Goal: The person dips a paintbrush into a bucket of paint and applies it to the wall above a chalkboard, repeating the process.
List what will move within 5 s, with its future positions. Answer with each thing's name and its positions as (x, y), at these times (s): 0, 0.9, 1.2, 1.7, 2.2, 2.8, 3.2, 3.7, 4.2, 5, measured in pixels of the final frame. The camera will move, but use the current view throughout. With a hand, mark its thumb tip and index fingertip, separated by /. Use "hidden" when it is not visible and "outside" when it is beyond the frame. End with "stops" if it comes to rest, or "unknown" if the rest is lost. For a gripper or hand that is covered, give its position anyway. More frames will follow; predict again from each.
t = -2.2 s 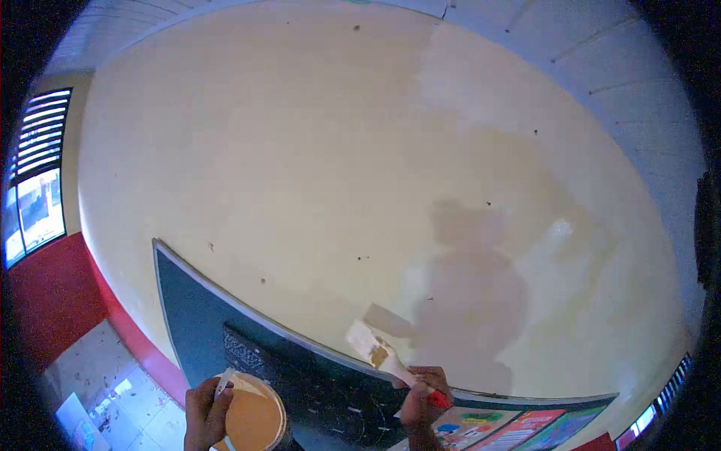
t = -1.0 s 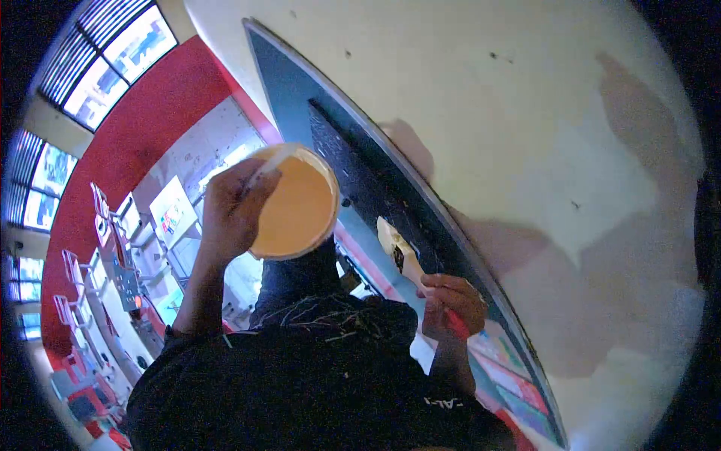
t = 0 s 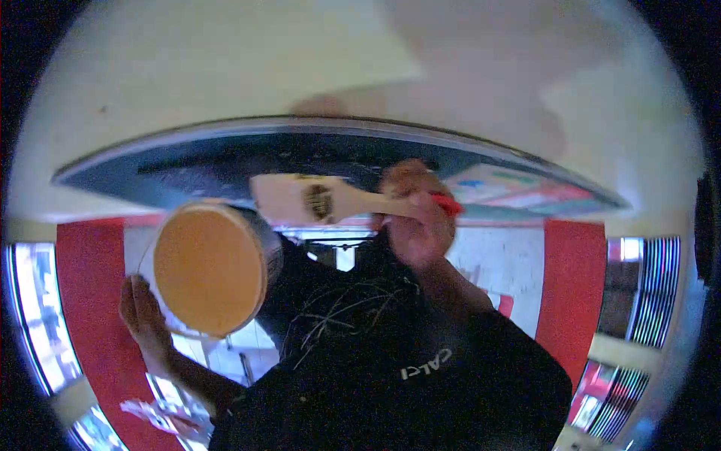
small white paint bucket: (214, 268) (180, 300) (194, 320) (178, 311) (171, 319) (173, 317) (173, 318) (178, 314) (179, 310) (179, 304)
paintbrush with red-tipped handle: (349, 201) (186, 300) (199, 275) (215, 256) (242, 241) (253, 247) (252, 254) (280, 279) (306, 280) (239, 148)
left hand: (146, 287)/(139, 274) (131, 286)/(144, 282) (136, 285)/(146, 279) (127, 291)/(138, 285) (122, 296)/(132, 287) (121, 298)/(132, 290) (121, 300)/(134, 292) (122, 299)/(135, 294) (121, 300)/(132, 295) (119, 306)/(131, 301)
right hand: (428, 198)/(397, 189) (189, 300)/(181, 285) (200, 278)/(195, 268) (214, 223)/(222, 218) (269, 208)/(268, 208) (293, 221)/(286, 218) (298, 263)/(297, 251) (332, 299)/(325, 307) (353, 311)/(363, 307) (297, 167)/(289, 153)

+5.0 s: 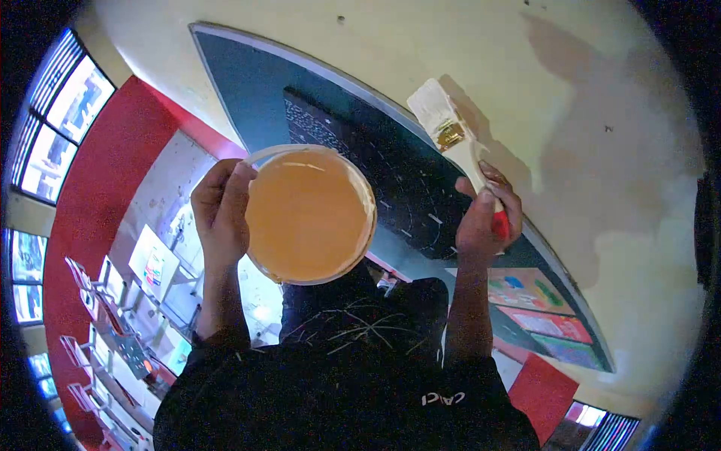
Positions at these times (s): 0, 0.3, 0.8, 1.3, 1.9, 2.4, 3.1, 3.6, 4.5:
paintbrush with red-tipped handle: (461, 151) (426, 129) (418, 125) (421, 127) (430, 132) (445, 146) (466, 170) (481, 184) (417, 130)
left hand: (239, 167)/(253, 174) (238, 168)/(250, 175) (236, 171)/(247, 179) (235, 171)/(247, 177) (232, 171)/(246, 176) (231, 167)/(244, 174) (227, 171)/(237, 170) (230, 168)/(242, 174) (227, 169)/(239, 178)
right hand: (490, 191)/(492, 180) (451, 163)/(452, 152) (441, 151)/(440, 142) (441, 153)/(440, 144) (450, 162)/(451, 153) (461, 171)/(463, 162) (475, 188)/(479, 182) (483, 203)/(491, 196) (419, 158)/(424, 150)

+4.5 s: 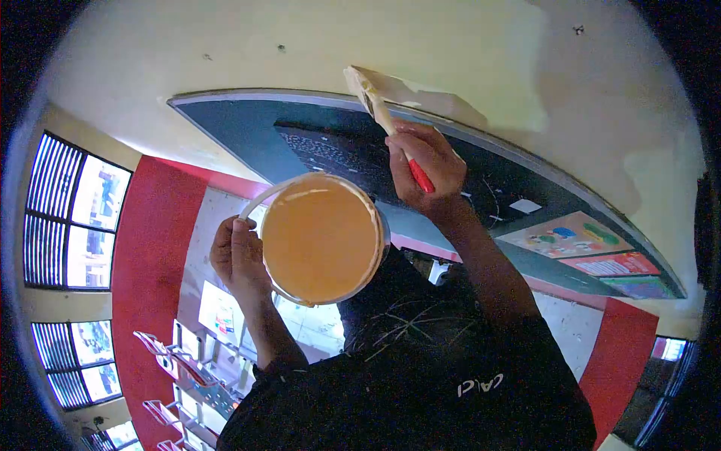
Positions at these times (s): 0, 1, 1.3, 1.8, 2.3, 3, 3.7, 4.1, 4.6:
paintbrush with red-tipped handle: (384, 121) (483, 154) (498, 160) (523, 169) (547, 182) (521, 167) (421, 126) (504, 157) (551, 180)
right hand: (399, 147)/(398, 137) (490, 175)/(494, 165) (502, 182)/(509, 175) (526, 189)/(535, 178) (553, 199)/(559, 185) (545, 206)/(548, 192) (433, 152)/(431, 141) (515, 177)/(516, 168) (555, 197)/(563, 186)

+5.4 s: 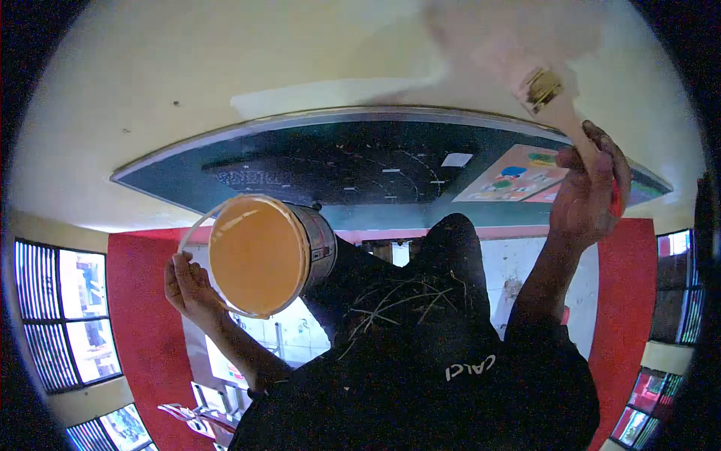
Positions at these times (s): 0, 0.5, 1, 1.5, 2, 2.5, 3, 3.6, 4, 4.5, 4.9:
small white paint bucket: (266, 255) (265, 256) (252, 255) (247, 256) (245, 256) (240, 259) (237, 260) (228, 274) (230, 282) (229, 281) (232, 273)
paintbrush with red-tipped handle: (559, 112) (508, 102) (431, 28) (409, 28) (346, 75) (341, 14) (300, 73) (275, 188) (257, 244) (237, 239) (312, 185)
right hand: (608, 158)/(596, 136) (525, 131)/(546, 120) (444, 51)/(459, 36) (432, 22)/(432, 22) (369, 62)/(374, 67) (352, 23)/(355, 21) (306, 64)/(308, 64) (289, 170)/(286, 157) (260, 248)/(257, 245) (235, 229)/(241, 213) (348, 130)/(331, 155)

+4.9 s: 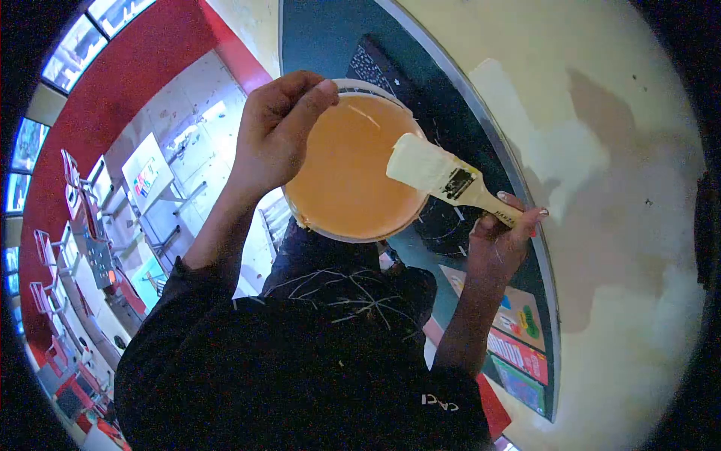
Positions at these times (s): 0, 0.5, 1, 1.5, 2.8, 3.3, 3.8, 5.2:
small white paint bucket: (356, 167) (361, 166) (378, 165) (360, 160) (353, 160) (360, 161) (357, 161) (375, 171)
paintbrush with red-tipped handle: (467, 188) (452, 206) (599, 173) (551, 70) (596, 127) (586, 156) (571, 162) (590, 216)
left hand: (332, 87)/(336, 102) (333, 86)/(337, 101) (336, 85)/(340, 102) (327, 85)/(331, 103) (315, 87)/(320, 104) (319, 86)/(323, 101) (312, 88)/(317, 104) (314, 81)/(323, 95)
right hand: (541, 209)/(505, 196) (482, 253)/(488, 242) (608, 231)/(608, 218) (574, 64)/(577, 63) (605, 130)/(601, 127) (596, 167)/(595, 164) (583, 172)/(585, 172) (596, 221)/(598, 222)

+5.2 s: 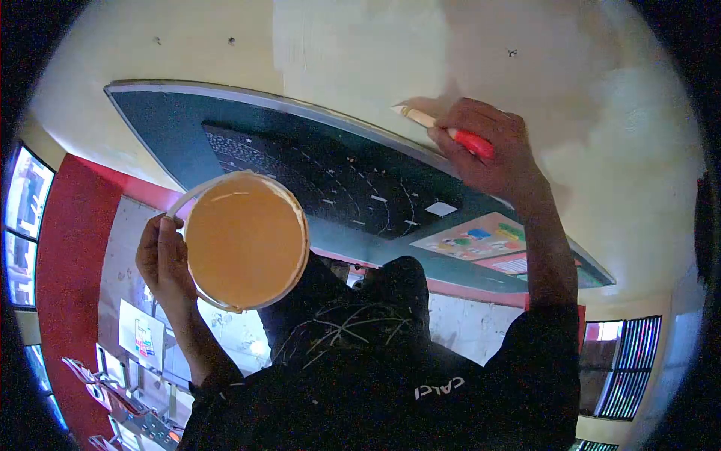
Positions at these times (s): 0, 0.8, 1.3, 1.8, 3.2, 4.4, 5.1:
small white paint bucket: (246, 241) (236, 243) (226, 247) (220, 248) (202, 257) (215, 258) (237, 252)
paintbrush with red-tipped handle: (439, 126) outside outside (326, 6) (261, 52) (322, 16) hidden
left hand: (161, 219)/(176, 220) (158, 224)/(173, 229) (158, 226)/(172, 233) (159, 222)/(172, 229) (153, 232)/(168, 237) (149, 239)/(164, 241) (158, 232)/(173, 239)
right hand: (448, 126)/(454, 124) outside outside outside (253, 43)/(268, 33) (332, 62)/(323, 45) unknown

